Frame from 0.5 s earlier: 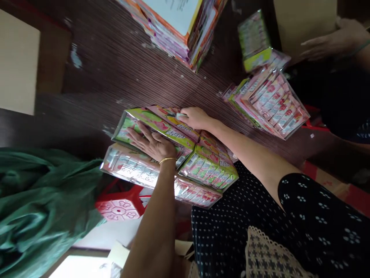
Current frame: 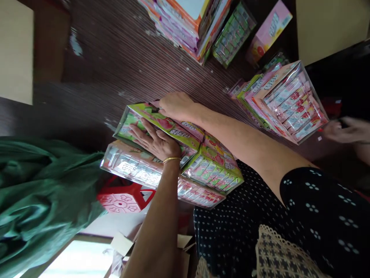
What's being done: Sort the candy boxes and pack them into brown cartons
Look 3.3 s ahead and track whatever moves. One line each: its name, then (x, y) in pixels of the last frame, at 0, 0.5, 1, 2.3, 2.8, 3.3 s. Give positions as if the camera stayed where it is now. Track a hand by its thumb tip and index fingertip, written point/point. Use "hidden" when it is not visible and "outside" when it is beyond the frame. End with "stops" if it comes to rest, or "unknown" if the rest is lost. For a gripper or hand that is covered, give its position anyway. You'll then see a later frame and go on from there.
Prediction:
small white cutter: (189, 117) (190, 120) (191, 123) (184, 109) (190, 109) (223, 127)
left hand: (158, 129)/(147, 117) (158, 130)/(140, 122) (159, 132)/(141, 120) unknown

